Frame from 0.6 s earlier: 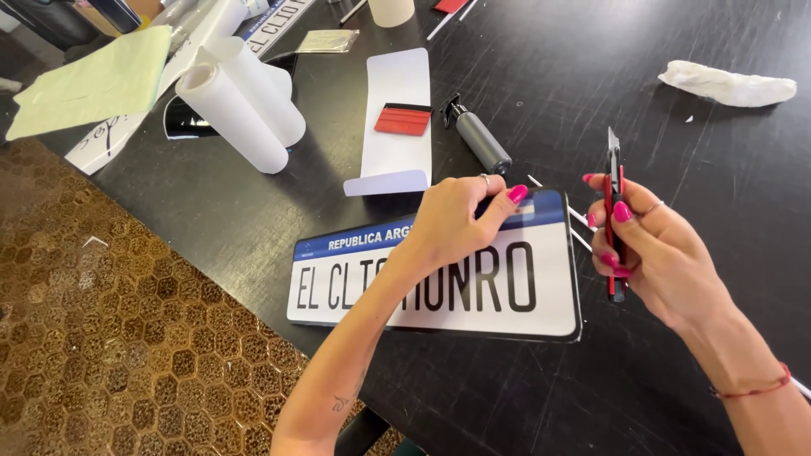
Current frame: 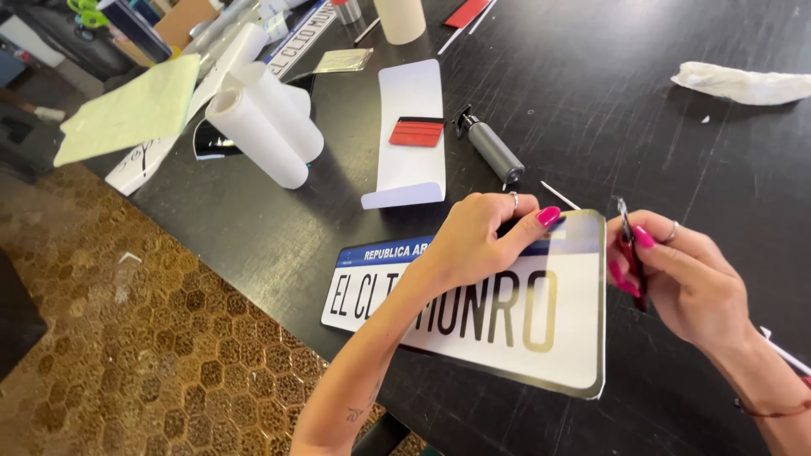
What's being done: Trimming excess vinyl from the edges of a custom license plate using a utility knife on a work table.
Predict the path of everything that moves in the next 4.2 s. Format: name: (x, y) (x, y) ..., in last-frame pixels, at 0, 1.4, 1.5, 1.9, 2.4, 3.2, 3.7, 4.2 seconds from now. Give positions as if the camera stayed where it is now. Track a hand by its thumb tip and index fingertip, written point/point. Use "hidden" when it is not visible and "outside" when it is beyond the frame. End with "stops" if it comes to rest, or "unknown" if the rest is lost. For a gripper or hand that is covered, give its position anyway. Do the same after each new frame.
white and blue license plate with black border: (456, 294) (466, 280) (464, 277) (461, 265) (462, 246) (484, 240) (496, 244) (505, 249)
red and black utility knife: (631, 255) (628, 252) (623, 255) (617, 260) (610, 267) (648, 256) (680, 234) (684, 244)
left hand: (554, 215)/(516, 249) (568, 207)/(535, 239) (566, 204)/(533, 236) (559, 189)/(524, 222) (550, 161)/(517, 193) (579, 147)/(539, 177) (587, 143)/(551, 170) (585, 156)/(562, 177)
right hand: (638, 241)/(610, 253) (620, 280)/(621, 271) (613, 276)/(622, 273) (615, 284)/(580, 261) (593, 299)/(609, 285) (617, 258)/(639, 275) (657, 231)/(686, 257) (634, 256)/(682, 244)

